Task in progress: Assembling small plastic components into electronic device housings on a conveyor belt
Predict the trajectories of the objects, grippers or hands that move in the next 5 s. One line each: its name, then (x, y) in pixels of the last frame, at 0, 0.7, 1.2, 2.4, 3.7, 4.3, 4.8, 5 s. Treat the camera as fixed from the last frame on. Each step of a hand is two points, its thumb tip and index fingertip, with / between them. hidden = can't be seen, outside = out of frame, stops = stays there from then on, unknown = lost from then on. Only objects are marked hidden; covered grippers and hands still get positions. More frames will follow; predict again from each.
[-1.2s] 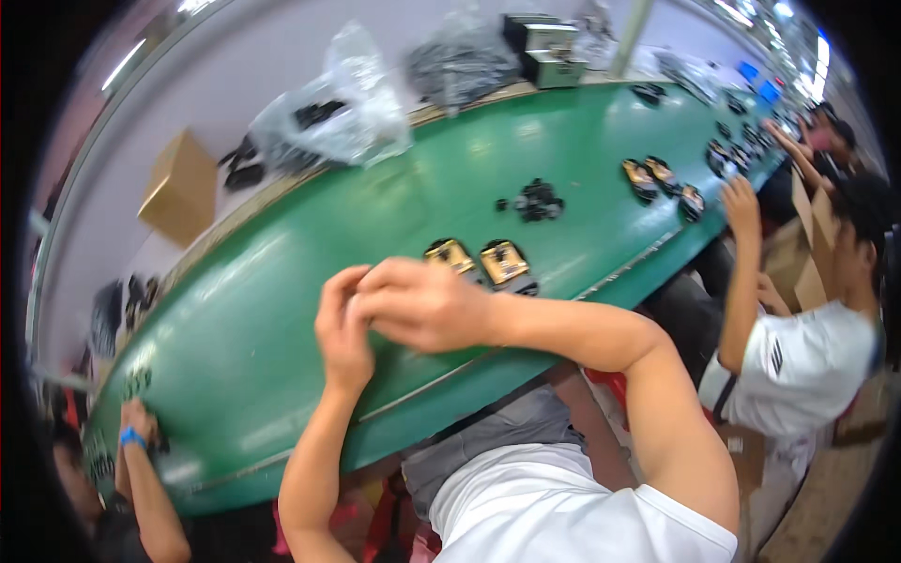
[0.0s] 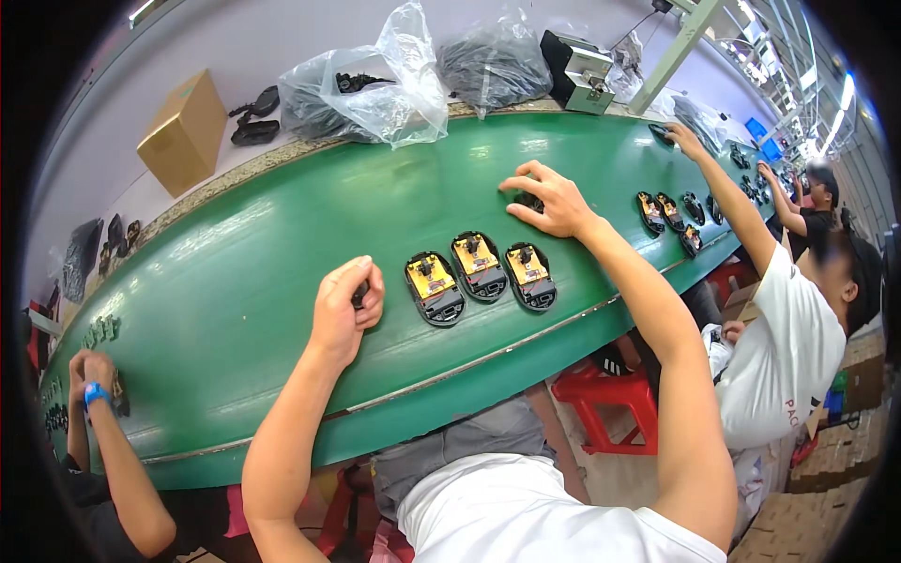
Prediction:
pile of small black plastic components: (529, 201) (466, 275) (404, 351) hidden hidden hidden hidden hidden
small black plastic parts: (360, 294) (389, 318) hidden hidden hidden hidden hidden hidden
left hand: (362, 257)/(370, 288) (424, 316)/(402, 325) (427, 353)/(424, 323) (443, 333)/(441, 301) (438, 343)/(442, 323) (422, 336)/(421, 312) (393, 332)/(384, 294) (393, 332)/(384, 295)
right hand: (511, 209)/(506, 187) (426, 195)/(416, 199) (377, 354)/(362, 335) (382, 322)/(360, 315) (363, 346)/(352, 341) (354, 358)/(353, 348) (341, 343)/(347, 332) (342, 352)/(353, 342)

